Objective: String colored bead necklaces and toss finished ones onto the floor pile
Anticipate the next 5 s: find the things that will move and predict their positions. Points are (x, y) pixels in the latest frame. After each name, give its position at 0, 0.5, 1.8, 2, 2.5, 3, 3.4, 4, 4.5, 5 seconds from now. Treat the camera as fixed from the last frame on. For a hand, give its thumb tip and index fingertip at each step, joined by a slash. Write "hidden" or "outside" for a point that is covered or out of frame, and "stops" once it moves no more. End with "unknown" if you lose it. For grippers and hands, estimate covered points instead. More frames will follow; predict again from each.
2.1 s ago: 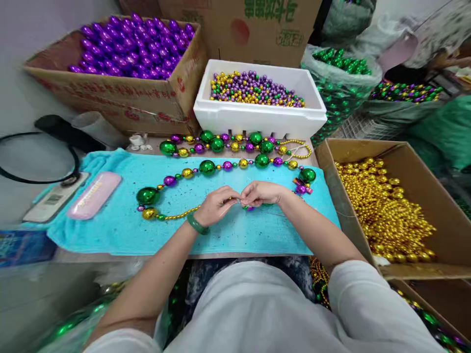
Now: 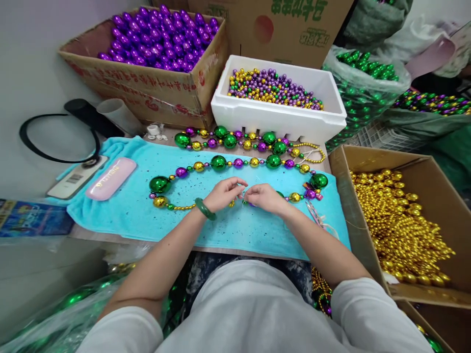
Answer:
left hand: (247, 188)/(248, 188) (244, 191)/(248, 191) (239, 186)/(242, 187) (242, 187)/(244, 188) (237, 195)/(237, 200) (240, 194)/(237, 200) (236, 190)/(235, 196) (251, 199)/(246, 206) stops
right hand: (245, 198)/(245, 202) (243, 192)/(246, 193) (240, 193)/(242, 191) (244, 193)/(246, 191) (265, 182)/(266, 182) (258, 180)/(262, 177) (258, 181)/(261, 179) (261, 185)/(266, 183) (265, 179)/(269, 179) (263, 179)/(268, 180)

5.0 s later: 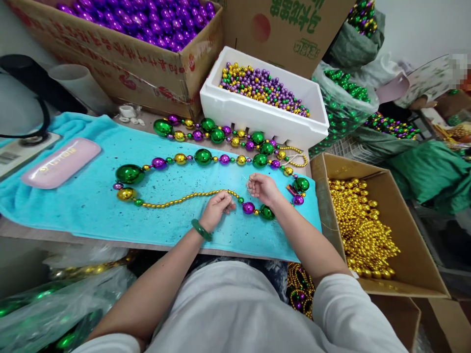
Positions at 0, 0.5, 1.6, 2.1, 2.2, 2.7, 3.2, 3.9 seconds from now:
right hand: (250, 178)/(254, 179) (248, 189)/(252, 188) (244, 181)/(247, 181) (246, 184)/(251, 183) (244, 183)/(247, 183) (230, 224)/(228, 222) (246, 188)/(241, 188) (232, 199)/(230, 198)

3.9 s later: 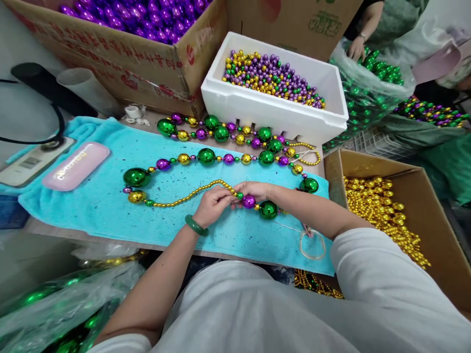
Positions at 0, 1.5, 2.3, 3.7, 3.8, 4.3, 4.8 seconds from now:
left hand: (235, 197)/(236, 203) (229, 203)/(229, 210) (221, 199)/(224, 204) (239, 194)/(237, 197) stops
right hand: (235, 202)/(233, 201) (245, 195)/(242, 199) (251, 195)/(250, 196) (233, 187)/(233, 189) (232, 188)/(231, 190) (231, 188)/(228, 192) (238, 192)/(237, 193)

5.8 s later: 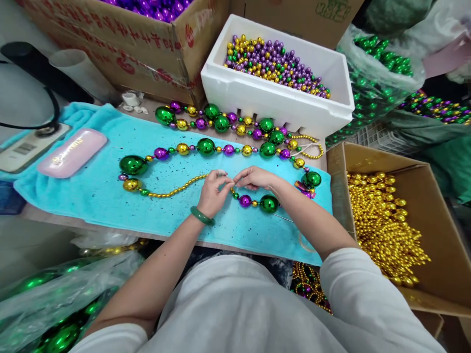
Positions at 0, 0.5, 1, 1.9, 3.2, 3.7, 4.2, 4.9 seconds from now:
left hand: (233, 183)/(235, 184) (224, 190)/(225, 191) (220, 188)/(221, 190) (236, 184)/(235, 186) (235, 179)/(234, 185) (232, 179)/(230, 186) (235, 180)/(234, 183) (235, 180)/(237, 181)
right hand: (236, 186)/(232, 184) (248, 187)/(248, 187) (258, 178)/(262, 176) (244, 177)/(247, 177) (241, 177)/(240, 180) (245, 183)/(241, 185) (243, 178)/(239, 180) (237, 185)/(239, 183)

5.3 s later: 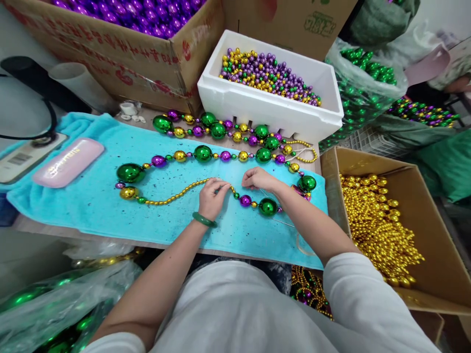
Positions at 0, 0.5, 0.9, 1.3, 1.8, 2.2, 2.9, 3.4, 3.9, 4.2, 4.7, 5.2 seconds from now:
green, purple and gold bead necklace: (226, 156) (225, 157) (226, 156) (225, 156) (232, 161) (254, 169) (268, 165) (246, 165) (243, 165) stops
small thread snips with loop: (303, 225) (303, 225) (303, 225) (303, 225) (303, 225) (303, 225) (299, 233) (333, 241) (289, 212) (286, 209) (282, 208) (302, 209)
left hand: (229, 185)/(230, 188) (221, 179)/(219, 181) (234, 174)/(230, 178) (237, 182)/(235, 186) (251, 174)/(251, 177) (278, 184)/(276, 183) (277, 188)/(268, 185) (283, 194)/(272, 192) (285, 201)/(276, 201) stops
right hand: (241, 186)/(244, 185) (263, 182)/(263, 182) (252, 166)/(257, 170) (246, 177)/(251, 177) (244, 171)/(243, 170) (281, 153)/(285, 162) (304, 223)/(303, 221) (326, 245)/(318, 229) (289, 212)/(279, 212) (283, 212)/(276, 213) (280, 211)/(273, 213) (293, 216)/(286, 200)

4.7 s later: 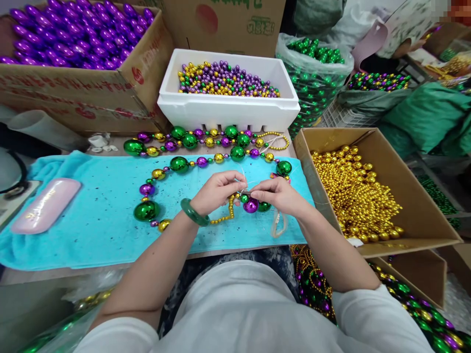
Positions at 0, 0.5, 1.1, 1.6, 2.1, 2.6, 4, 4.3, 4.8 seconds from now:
green, purple and gold bead necklace: (202, 162) (203, 161) (224, 161) (222, 158) (212, 161) (192, 174) (206, 158) stops
small thread snips with loop: (255, 193) (275, 189) (320, 234) (306, 213) stops
red lighter: (277, 177) (277, 177) (277, 177) (277, 177) (274, 163) (253, 171) (261, 188) stops
left hand: (249, 184)/(245, 187) (252, 186)/(247, 189) (229, 226)/(246, 225) (223, 219)/(232, 221) (207, 208)/(214, 204) (179, 176)/(195, 175) (244, 190)/(245, 184) (248, 194)/(249, 190) (244, 187)/(244, 183)
right hand: (250, 195)/(248, 200) (261, 196)/(253, 184) (312, 240)/(305, 225) (291, 188)/(289, 187) (269, 175)/(269, 173) (254, 158)/(247, 157) (243, 193)/(249, 195) (246, 189)/(252, 193) (249, 193)/(248, 193)

